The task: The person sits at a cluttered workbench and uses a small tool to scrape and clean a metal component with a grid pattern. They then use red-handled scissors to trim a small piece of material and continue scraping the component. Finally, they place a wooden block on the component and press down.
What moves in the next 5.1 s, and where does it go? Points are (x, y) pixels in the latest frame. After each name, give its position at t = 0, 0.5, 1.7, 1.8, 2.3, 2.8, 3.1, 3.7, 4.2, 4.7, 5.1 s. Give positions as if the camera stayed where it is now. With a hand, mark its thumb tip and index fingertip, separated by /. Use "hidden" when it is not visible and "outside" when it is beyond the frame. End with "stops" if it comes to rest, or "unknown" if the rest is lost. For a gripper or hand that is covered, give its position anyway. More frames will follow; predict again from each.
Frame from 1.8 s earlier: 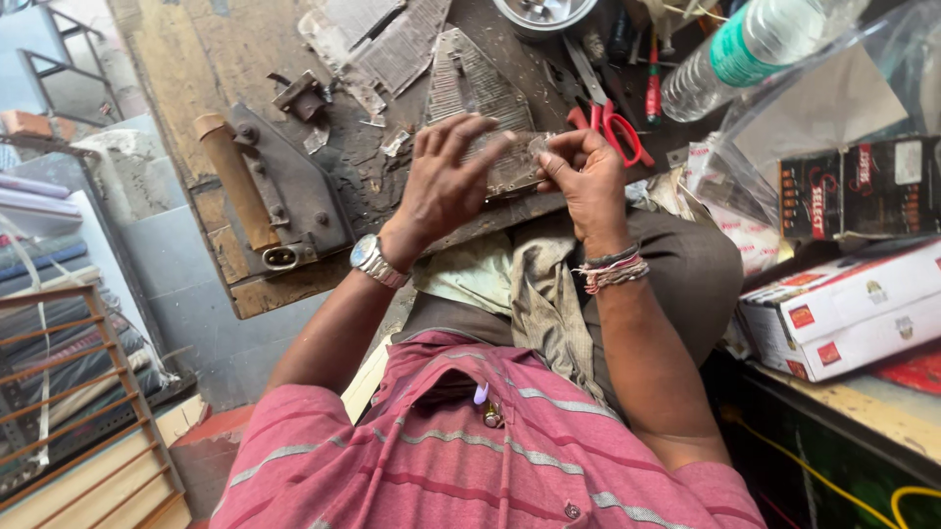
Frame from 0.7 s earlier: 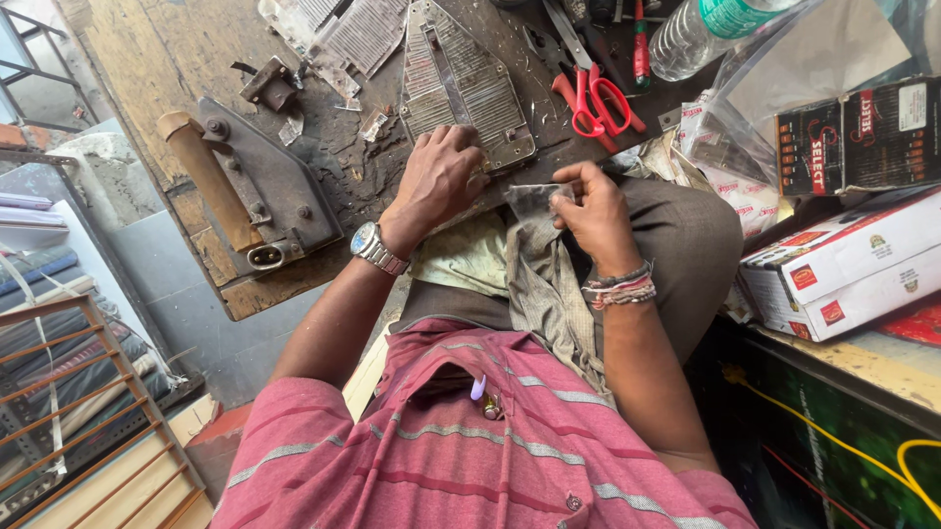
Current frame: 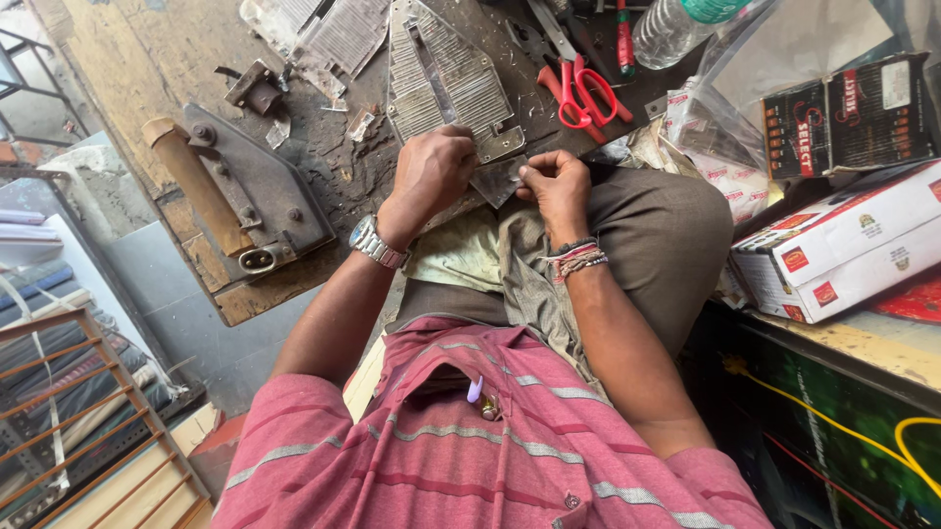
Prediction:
left hand: (473, 150)/(471, 157) (474, 152)/(469, 152) (477, 160)/(474, 161) (477, 162)/(474, 160) (476, 163)/(473, 161) (478, 162)/(475, 161) (476, 162)/(475, 160) (483, 154)/(482, 160) (477, 166)/(475, 159) (477, 184)/(468, 142) (470, 189)/(467, 146)
right hand: (519, 159)/(529, 155) (519, 159)/(533, 149) (474, 188)/(506, 151) (470, 186)/(504, 146) (478, 181)/(512, 137) (484, 176)/(524, 133) (484, 169)/(524, 129) (516, 159)/(517, 127) stops

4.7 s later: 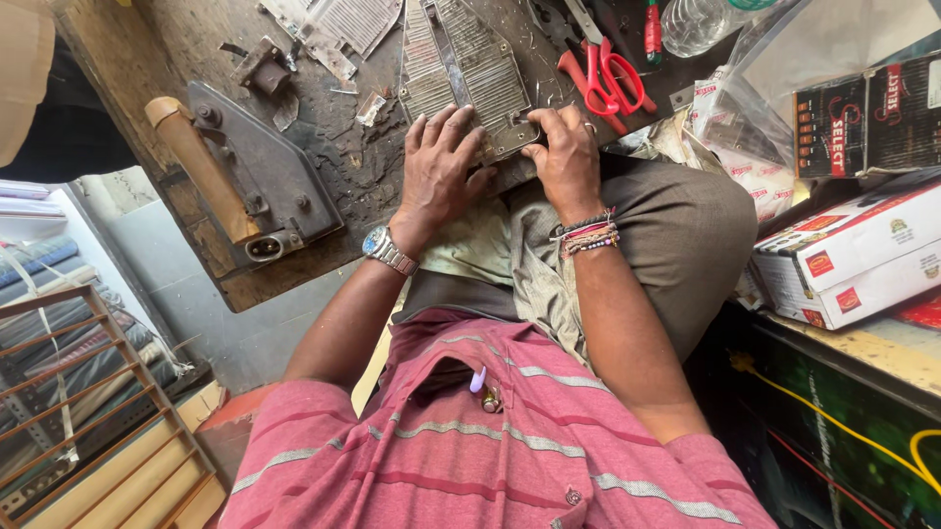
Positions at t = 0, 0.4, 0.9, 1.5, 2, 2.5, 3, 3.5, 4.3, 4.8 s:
small whitish mica scrap: (370, 109) (370, 109) (370, 109) (370, 109) (370, 109) (370, 109) (378, 112) (436, 92) (526, 37) (512, 52)
left hand: (488, 172)/(481, 128) (481, 177)/(480, 132) (488, 172)/(486, 136) (492, 172)/(495, 139) (503, 175)/(501, 130) (514, 184)/(512, 135) (382, 128)/(362, 113) (432, 110)/(431, 111) (488, 46)/(474, 1) (485, 46)/(484, 35)
right hand: (524, 151)/(531, 113) (523, 150)/(531, 115) (529, 148)/(536, 115) (541, 156)/(523, 129) (546, 157)/(532, 123) (568, 95)/(552, 61) (572, 88)/(568, 67) (520, 65)/(515, 37) (537, 46)/(543, 35) (523, 57)/(523, 51)

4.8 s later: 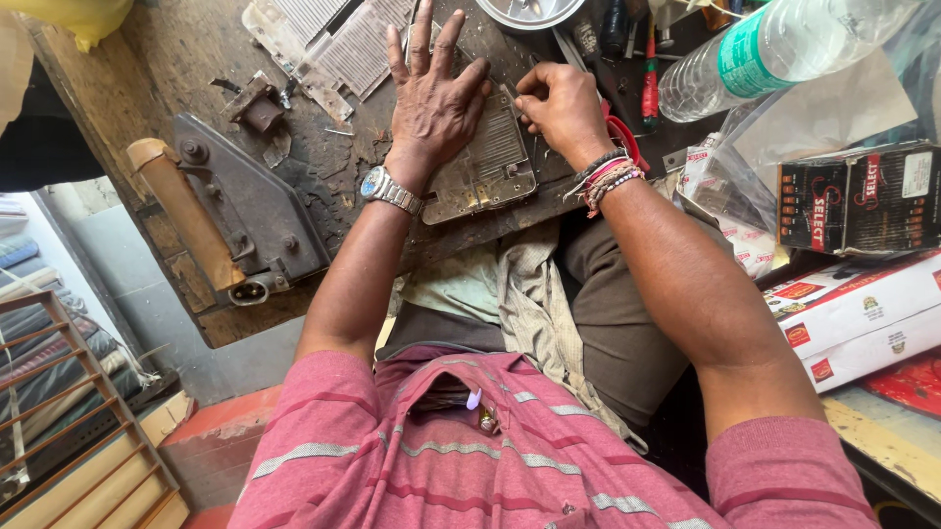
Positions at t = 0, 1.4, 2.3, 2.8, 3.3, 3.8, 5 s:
left hand: (482, 84)/(482, 73) (492, 87)/(491, 67) (495, 84)/(471, 36) (343, 110)/(317, 99) (313, 34)/(303, 40) unknown
right hand: (520, 97)/(519, 91) (526, 99)/(512, 81) (514, 102)/(522, 104) (530, 94)/(522, 75) (526, 103)/(522, 84) (487, 92)/(484, 71) (478, 154)/(466, 121)

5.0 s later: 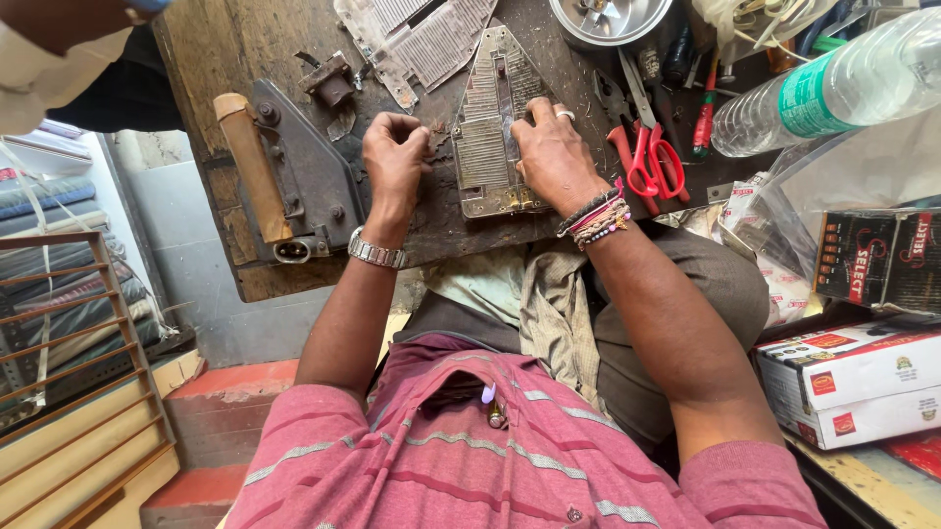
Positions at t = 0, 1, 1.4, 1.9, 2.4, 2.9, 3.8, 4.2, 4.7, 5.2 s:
left hand: (423, 128)/(416, 123) (429, 136)/(427, 135) (433, 133)/(431, 133) (432, 138)/(430, 140) (434, 144)/(432, 146) (439, 147)/(440, 151) (444, 138)/(447, 149) (445, 145)/(444, 131) (444, 146)/(450, 110) (445, 137)/(432, 134)

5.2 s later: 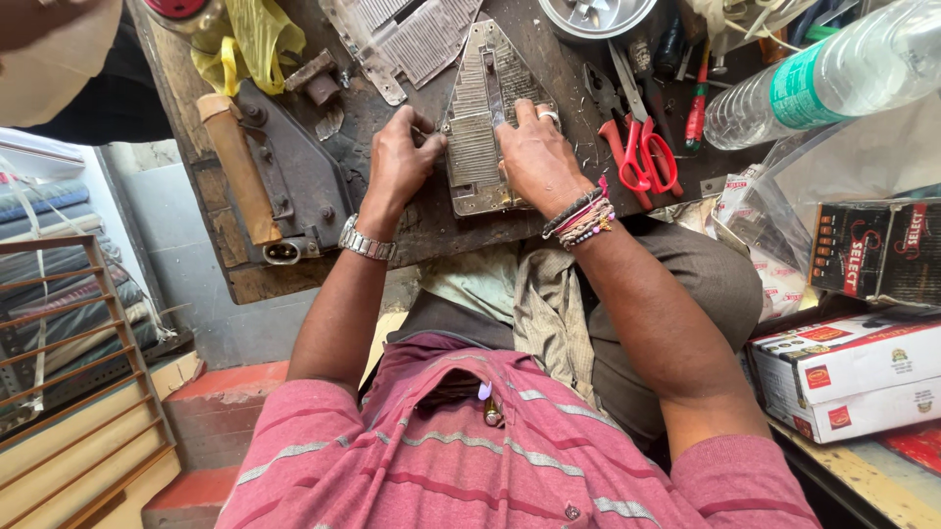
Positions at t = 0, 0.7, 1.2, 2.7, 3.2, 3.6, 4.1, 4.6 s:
old ribbed mica heating element sheets: (401, 32) (406, 29) (420, 7) (406, 8) outside outside outside outside
thin clear mica flake: hidden hidden hidden (518, 70) (559, 58) (541, 50) (539, 65) (517, 68)
left hand: (437, 134)/(424, 131) (355, 18)/(333, 11) (394, 27)/(393, 35) outside unknown
right hand: (503, 166)/(505, 133) (497, 148)/(499, 121) (471, 85)/(477, 61) (556, 86)/(558, 72) (588, 66)/(588, 59) (571, 63)/(566, 58) (544, 72)/(552, 67) (541, 88)/(530, 75)

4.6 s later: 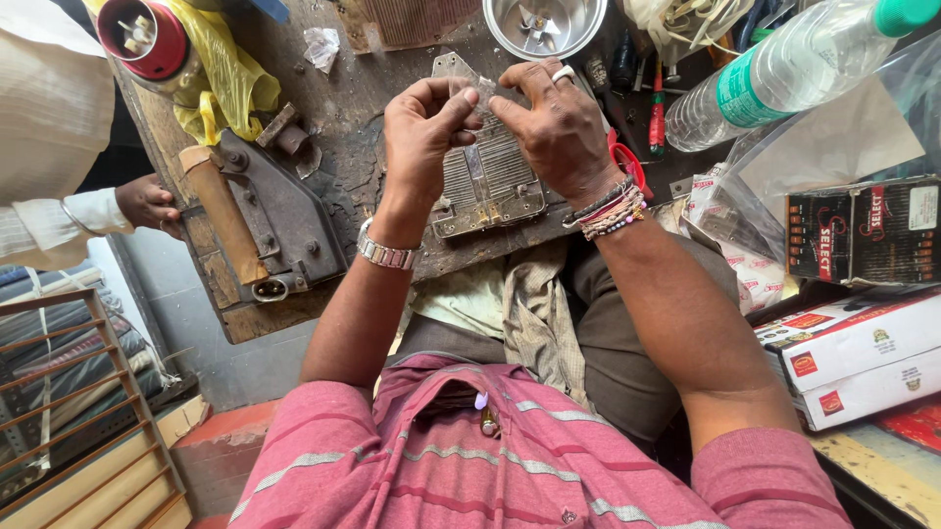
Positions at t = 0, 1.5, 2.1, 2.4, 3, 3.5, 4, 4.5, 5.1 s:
thin clear mica flake: (484, 93) (508, 92) (521, 99) (518, 93) (511, 127) (488, 136) (478, 152) (488, 137) (447, 115)
left hand: (469, 91)/(468, 86) (499, 95)/(501, 90) (512, 105)/(527, 89) (513, 111)/(525, 88) (491, 126)/(489, 129) (485, 135)/(489, 139) (473, 155)/(478, 158) (479, 139)/(481, 141) (435, 107)/(438, 112)
right hand: (508, 109)/(496, 98) (528, 118)/(518, 87) (524, 112)/(531, 102) (517, 100)/(532, 88) (540, 103)/(514, 121) (499, 138)/(497, 133) (486, 150)/(480, 147) (487, 128)/(490, 128) (471, 165)/(484, 123)

